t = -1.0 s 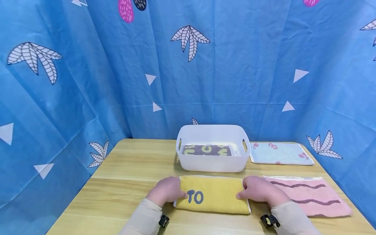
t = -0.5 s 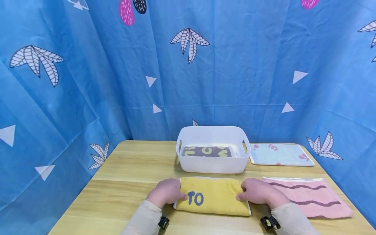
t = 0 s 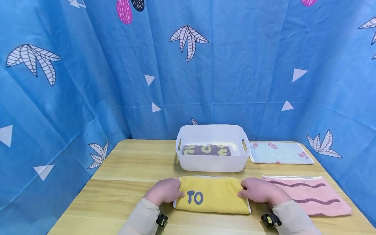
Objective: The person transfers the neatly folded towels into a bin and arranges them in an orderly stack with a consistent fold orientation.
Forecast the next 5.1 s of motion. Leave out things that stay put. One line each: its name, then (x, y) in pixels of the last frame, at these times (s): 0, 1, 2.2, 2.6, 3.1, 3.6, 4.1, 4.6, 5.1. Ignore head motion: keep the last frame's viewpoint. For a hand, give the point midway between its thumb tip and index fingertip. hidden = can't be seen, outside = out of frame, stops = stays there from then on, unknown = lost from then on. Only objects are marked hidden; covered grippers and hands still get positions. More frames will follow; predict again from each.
yellow towel with TO lettering: (213, 195) (212, 191) (212, 184) (212, 182) (211, 177) (212, 171) (211, 160) (212, 151) (212, 141)
left hand: (179, 195) (178, 193) (175, 187) (176, 184) (174, 178) (176, 172) (177, 161) (179, 151) (180, 142)
right hand: (240, 196) (240, 190) (240, 184) (242, 180) (240, 176) (241, 169) (240, 160) (239, 151) (241, 142)

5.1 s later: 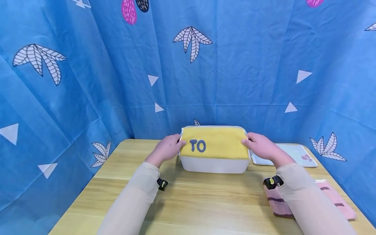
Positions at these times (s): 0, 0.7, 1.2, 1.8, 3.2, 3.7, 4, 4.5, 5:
yellow towel with TO lettering: (214, 142) (214, 137) (214, 137) (214, 140) (213, 151) stops
right hand: (244, 143) (240, 137) (240, 137) (240, 139) (239, 139) (240, 139) (240, 140) (250, 144) (262, 152)

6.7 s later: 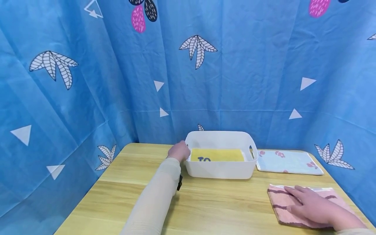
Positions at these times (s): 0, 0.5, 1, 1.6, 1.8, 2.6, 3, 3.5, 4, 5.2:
pink towel with wavy stripes: (311, 207) (313, 207) (309, 206) (295, 205) (289, 204) (264, 204) (253, 203) (240, 204) (228, 204) (225, 204)
right hand: (284, 197) (281, 199) (277, 199) (264, 198) (259, 198) (237, 200) (227, 200) (214, 201) (203, 200) (202, 200)

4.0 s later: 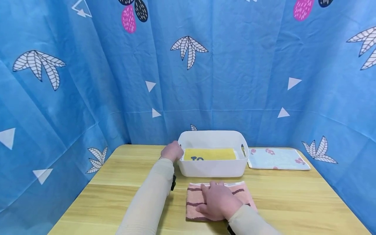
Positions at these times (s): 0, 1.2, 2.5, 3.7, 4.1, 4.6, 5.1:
left hand: (177, 150) (177, 148) (181, 168) (185, 195) (185, 197) (186, 201) (186, 203)
right hand: (197, 199) (195, 199) (229, 185) (244, 193) (244, 194) (243, 197) (242, 199)

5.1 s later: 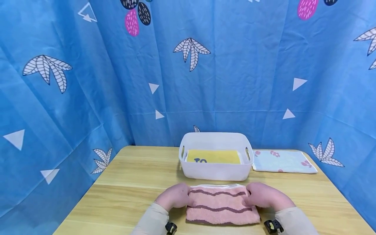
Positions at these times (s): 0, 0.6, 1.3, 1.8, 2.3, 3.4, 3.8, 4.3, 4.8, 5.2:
pink towel with wavy stripes: (222, 204) (221, 203) (220, 200) (218, 196) (218, 194) (216, 184) (216, 180) (217, 174) (218, 171) (218, 167)
left hand: (189, 205) (188, 202) (188, 197) (187, 192) (186, 189) (185, 179) (185, 174) (185, 169) (185, 168) (185, 165)
right hand: (244, 201) (244, 200) (241, 196) (240, 193) (238, 190) (237, 177) (239, 173) (242, 170) (245, 167) (244, 160)

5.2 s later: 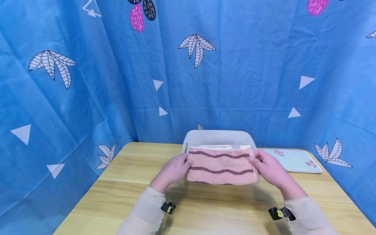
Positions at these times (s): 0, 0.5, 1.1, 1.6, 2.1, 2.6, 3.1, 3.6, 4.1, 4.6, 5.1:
pink towel with wavy stripes: (222, 165) (222, 160) (221, 155) (221, 150) (220, 141) (218, 142) (218, 142) (218, 143) (217, 143) (218, 153) (218, 153)
left hand: (189, 163) (189, 158) (189, 151) (190, 147) (190, 139) stops
right hand: (248, 159) (248, 155) (248, 149) (248, 144) (246, 137) (243, 137) (242, 137) (241, 137) (241, 137) (241, 139) (240, 141)

